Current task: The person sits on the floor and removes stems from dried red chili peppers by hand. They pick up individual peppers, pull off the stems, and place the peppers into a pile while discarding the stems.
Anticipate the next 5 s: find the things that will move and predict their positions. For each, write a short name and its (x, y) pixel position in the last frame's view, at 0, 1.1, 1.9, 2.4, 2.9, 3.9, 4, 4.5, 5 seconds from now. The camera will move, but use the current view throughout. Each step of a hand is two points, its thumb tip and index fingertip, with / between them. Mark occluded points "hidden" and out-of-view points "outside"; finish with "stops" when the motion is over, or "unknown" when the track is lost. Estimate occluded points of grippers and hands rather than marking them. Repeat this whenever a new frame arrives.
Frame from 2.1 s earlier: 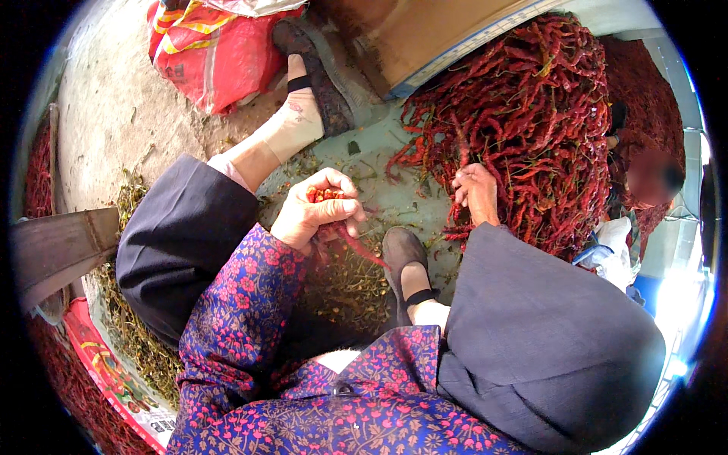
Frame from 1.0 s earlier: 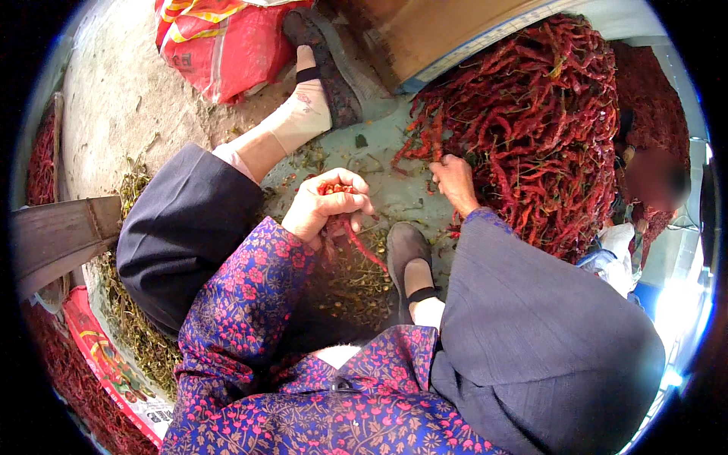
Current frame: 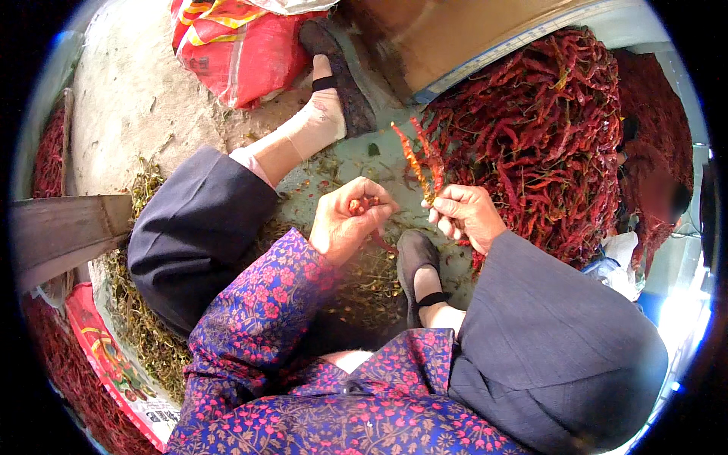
bunch of dried red chilies: (363, 214) (361, 218) (394, 240) (382, 243) (356, 229) (355, 222) (365, 225) (364, 221) (358, 222)
mottled orange dried chili: (412, 159) (379, 170) hidden hidden hidden (373, 233) (382, 238) (378, 235) (374, 231)
long red dried chili: (430, 154) (405, 186) (403, 238) (406, 264) (393, 244) (386, 244) (393, 248) (390, 243) (387, 239)
left hand: (388, 211)/(389, 206) (390, 209)/(374, 201) (403, 245)/(405, 232) (407, 237)/(402, 225) (382, 216)/(379, 202) (376, 198)/(370, 197) (382, 204)/(374, 199) (387, 211)/(379, 208) (370, 195)/(363, 194)
right hand: (437, 197)/(433, 212) (404, 230)/(400, 240) (418, 244)/(420, 255) (418, 243)/(421, 239) (402, 269)/(403, 264) (433, 197)/(434, 197) (417, 200)/(417, 202) (396, 218)/(391, 216) (450, 170)/(450, 165)

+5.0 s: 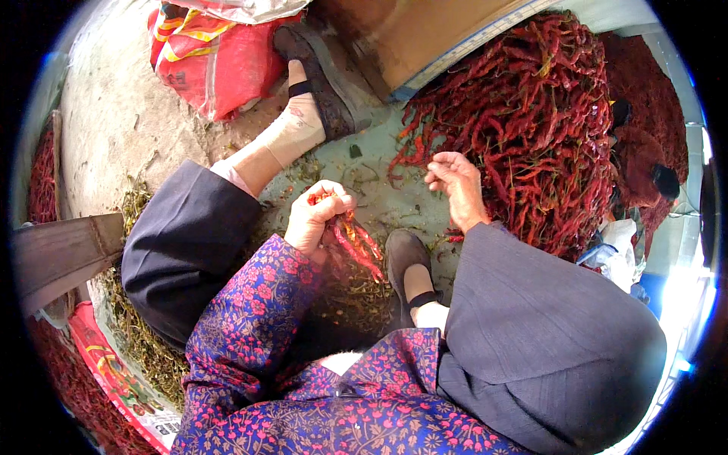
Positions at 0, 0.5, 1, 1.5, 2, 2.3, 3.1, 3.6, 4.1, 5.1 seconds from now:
bunch of dried red chilies: (340, 227) (340, 230) (351, 229) (347, 230) (355, 234) (356, 235) (369, 231) (352, 232) (313, 228) (343, 233)
mottled orange dried chili: (356, 235) (351, 240) (372, 240) hidden hidden hidden hidden hidden hidden hidden
short orange-red chili: (417, 149) (415, 157) (388, 203) (364, 222) (370, 229) (370, 230) hidden hidden hidden hidden
left hand: (350, 199)/(343, 198) (348, 203)/(343, 201) (357, 206)/(349, 203) (366, 211)/(355, 203) (373, 222)/(362, 214) (376, 229)/(365, 222) (378, 228)/(375, 219) (363, 227)/(360, 216) (361, 225)/(366, 215) (359, 216)/(351, 205)
right hand: (432, 166)/(432, 162) (426, 162)/(423, 152) (409, 220)/(408, 211) (379, 236)/(377, 226) (383, 215)/(378, 210) (380, 219)/(381, 218) (385, 215)/(389, 213) (399, 216)/(393, 195) (382, 235)/(381, 233) (404, 181)/(406, 178)

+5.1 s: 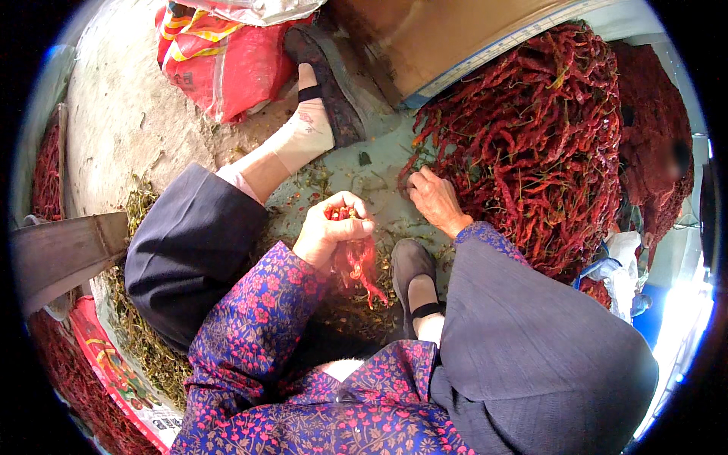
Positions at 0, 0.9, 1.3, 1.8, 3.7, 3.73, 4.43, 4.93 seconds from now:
bunch of dried red chilies: (351, 242) (365, 247) (358, 245) (358, 244) (357, 247) (356, 247) (360, 245) (376, 250)
thin curved red chili: (403, 174) (403, 174) (403, 174) (403, 174) (433, 169) (424, 179) (447, 170) (394, 217)
slender orange-red chili: hidden (418, 137) (418, 137) (418, 137) (424, 181) (418, 188) (416, 175) (416, 175)
left hand: (368, 226)/(360, 214) (380, 231)/(372, 223) (367, 225)/(359, 219) (367, 223)/(358, 219) (374, 227)/(365, 222) (375, 228)/(365, 222) (373, 226)/(363, 221) (392, 250)/(383, 241)
right hand: (414, 189)/(416, 185) (389, 235)/(384, 230) (433, 175)/(431, 167) (443, 161)/(446, 163) (447, 179)/(438, 181) (443, 180)/(435, 182) (446, 187)/(436, 184) (411, 219)/(410, 219)

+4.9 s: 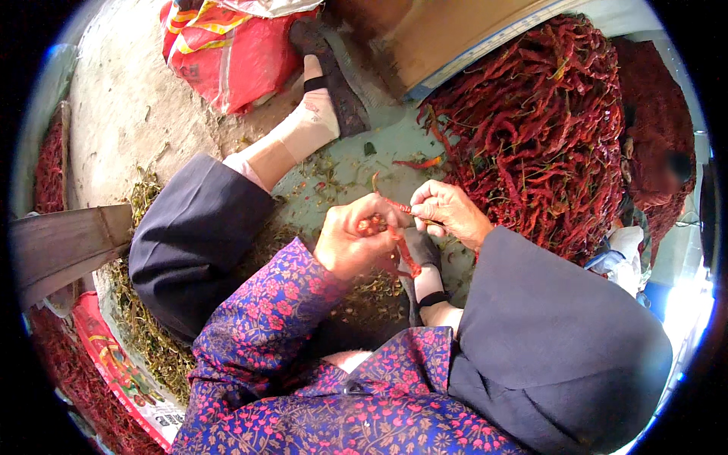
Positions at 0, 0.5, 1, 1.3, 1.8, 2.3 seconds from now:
thin curved red chili: (397, 206) (392, 224) (393, 232) (392, 231) (389, 233) hidden
right hand: (414, 207)/(413, 208) (405, 218)/(398, 219) (404, 227)/(404, 231) (403, 228)/(402, 233) (403, 231)/(403, 237) (415, 229)/(413, 231)

